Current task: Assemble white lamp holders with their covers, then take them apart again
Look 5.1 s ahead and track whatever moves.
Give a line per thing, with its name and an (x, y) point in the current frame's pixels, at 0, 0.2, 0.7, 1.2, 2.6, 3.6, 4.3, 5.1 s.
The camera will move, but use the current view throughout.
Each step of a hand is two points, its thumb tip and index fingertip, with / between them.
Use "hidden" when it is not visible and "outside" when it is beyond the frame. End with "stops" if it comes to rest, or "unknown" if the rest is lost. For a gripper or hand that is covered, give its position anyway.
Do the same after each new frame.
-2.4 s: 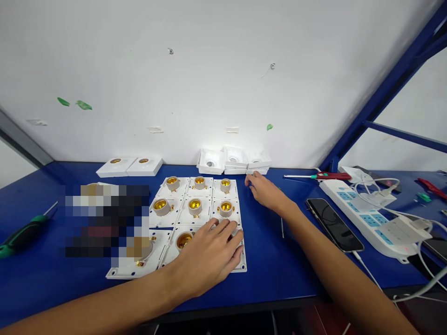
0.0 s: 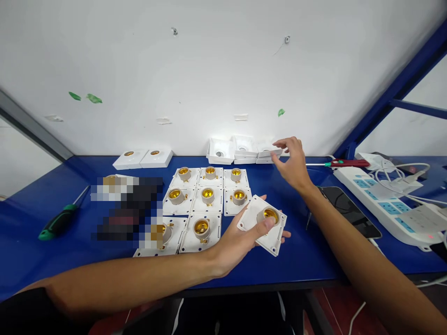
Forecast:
white lamp holder base with brass socket: (263, 224) (263, 226) (256, 218) (250, 211) (248, 243) (230, 218) (240, 217) (238, 218)
white square cover with round hole: (268, 147) (268, 148) (280, 145) (260, 166) (266, 233) (239, 203) (249, 201) (248, 207)
left hand: (277, 218)/(266, 195) (276, 216)/(267, 193) (255, 198)/(257, 190) (227, 187)/(256, 190) (281, 259)/(280, 248) (255, 213)/(233, 181) (268, 219)/(239, 187) (266, 222)/(240, 196)
right hand: (272, 152)/(272, 147) (272, 158)/(269, 148) (285, 145)/(285, 138) (262, 162)/(262, 172) (240, 174)/(240, 185) (256, 219)/(229, 181) (272, 232)/(231, 181) (275, 235)/(229, 188)

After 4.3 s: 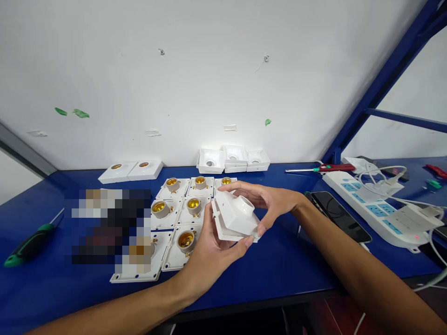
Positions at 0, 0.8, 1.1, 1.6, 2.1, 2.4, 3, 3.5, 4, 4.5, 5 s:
white lamp holder base with brass socket: (228, 229) (227, 230) (227, 231) (226, 231) (224, 228) (213, 213) (224, 208) (222, 209) (208, 200) stops
white square cover with round hole: (237, 212) (236, 217) (237, 219) (236, 219) (239, 218) (229, 209) (227, 197) (226, 200) (210, 191) stops
left hand: (255, 230)/(228, 197) (254, 233)/(229, 207) (258, 236)/(234, 206) (254, 232)/(232, 205) (246, 228)/(228, 197) (232, 212)/(228, 187) (224, 201)/(236, 184) (221, 198)/(242, 192) (212, 188)/(227, 185) (213, 188)/(225, 186) (210, 188)/(225, 192)
right hand: (261, 243)/(218, 192) (264, 247)/(216, 199) (261, 246)/(218, 201) (261, 245)/(217, 201) (262, 238)/(218, 197) (258, 234)/(218, 191) (249, 217)/(220, 185) (247, 223)/(218, 186) (220, 208)/(209, 180) (223, 203)/(211, 180) (223, 200)/(214, 181)

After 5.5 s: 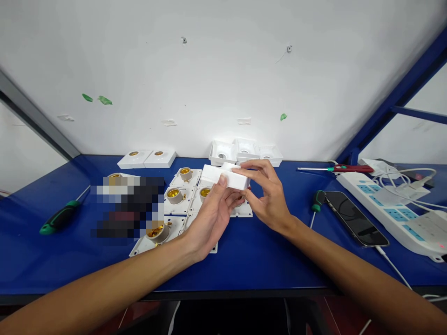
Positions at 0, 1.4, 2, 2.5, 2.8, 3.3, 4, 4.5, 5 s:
white lamp holder base with brass socket: (223, 184) (245, 183) hidden hidden hidden hidden hidden hidden hidden
white square cover with round hole: (226, 176) (245, 172) (239, 170) (242, 175) (257, 168) (266, 172) (272, 181) stops
white lamp holder base with brass socket: (203, 236) (203, 236) (203, 236) (203, 236) (203, 236) (203, 236) (201, 226) (236, 196) (240, 181)
left hand: (226, 175)/(243, 176) (234, 183)/(235, 169) (220, 178)/(229, 169) (226, 181)/(234, 169) (233, 190)/(233, 186) (216, 221)/(218, 214) (217, 223)/(213, 214) (249, 196)/(249, 173) (251, 201)/(235, 171)
right hand: (243, 185)/(231, 172) (248, 177)/(252, 160) (249, 174)/(245, 171) (245, 182)/(234, 170) (256, 173)/(251, 163) (264, 179)/(258, 172) (266, 192)/(263, 181) (243, 181)/(233, 178) (246, 174)/(243, 168)

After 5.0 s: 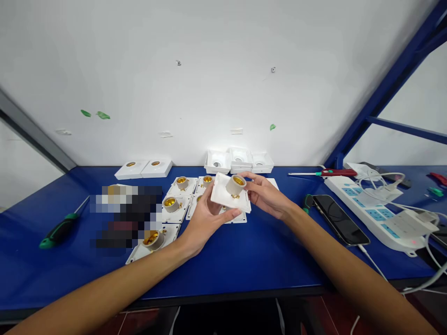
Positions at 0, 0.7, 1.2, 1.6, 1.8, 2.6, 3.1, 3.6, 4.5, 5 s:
white lamp holder base with brass socket: (232, 192) (224, 203) (219, 203) (224, 208) (228, 213) (236, 225) (228, 222) (221, 210) (222, 214) (221, 214)
white square cover with round hole: (240, 155) (240, 155) (241, 157) (252, 168) (256, 191) (253, 213) (246, 220) (238, 205) (238, 209) (237, 212)
left hand: (242, 209)/(229, 181) (242, 217)/(222, 190) (238, 214)/(218, 190) (241, 221)/(223, 195) (245, 228)/(227, 198) (253, 251)/(240, 205) (249, 245)/(237, 203) (231, 209)/(227, 191) (236, 216)/(234, 197) (238, 219)/(234, 195)
right hand: (238, 184)/(235, 178) (241, 173)/(238, 167) (239, 156)/(241, 159) (257, 157)/(254, 164) (247, 169)/(245, 178) (238, 173)/(245, 193) (240, 173)/(240, 193) (237, 191)/(226, 182) (233, 193)/(224, 191) (235, 196)/(224, 191)

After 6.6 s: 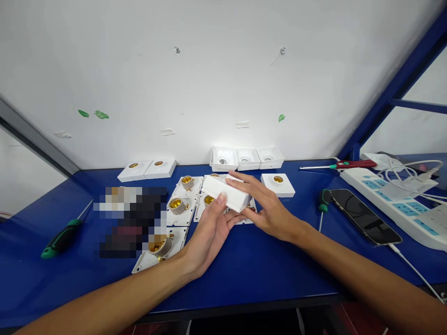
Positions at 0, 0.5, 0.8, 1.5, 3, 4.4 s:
white lamp holder base with brass socket: (225, 199) (226, 200) (226, 201) (232, 200) (243, 197) hidden
white square cover with round hole: (226, 192) (229, 193) (228, 193) (231, 191) (239, 188) (277, 211)
left hand: (228, 192)/(233, 178) (228, 193)/(238, 184) (232, 197)/(240, 197) (213, 185)/(241, 191) (229, 200)/(230, 190) (243, 219)/(244, 202)
right hand: (243, 206)/(225, 180) (240, 208)/(225, 182) (243, 205)/(225, 183) (243, 202)/(228, 179) (246, 195)/(242, 178) (264, 213)/(262, 205)

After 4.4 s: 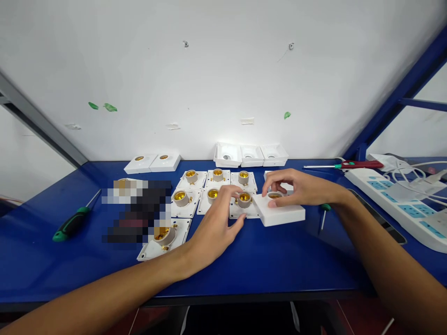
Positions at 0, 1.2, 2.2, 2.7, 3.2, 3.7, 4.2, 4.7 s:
white square cover with round hole: (279, 207) (289, 205) (292, 207) stops
white lamp holder base with brass socket: (244, 203) (244, 203) (249, 192) (243, 204) (244, 204) (245, 204) (247, 206) (259, 218)
white square cover with round hole: (274, 153) (274, 153) (274, 153) (274, 153) (275, 153) (278, 149) (283, 187) (282, 206)
left hand: (245, 213)/(246, 196) (244, 218)/(249, 203) (254, 213)/(235, 182) (256, 213)/(245, 191) (258, 215)/(247, 194) (259, 214)/(245, 194) (259, 219)/(247, 196) (261, 221)/(270, 220)
right hand: (266, 207)/(264, 201) (276, 206)/(284, 198) (250, 192)/(245, 176) (256, 174)/(249, 170) (284, 159)/(279, 157) (282, 153)/(282, 153) (278, 145)/(280, 159) (265, 155)/(263, 174)

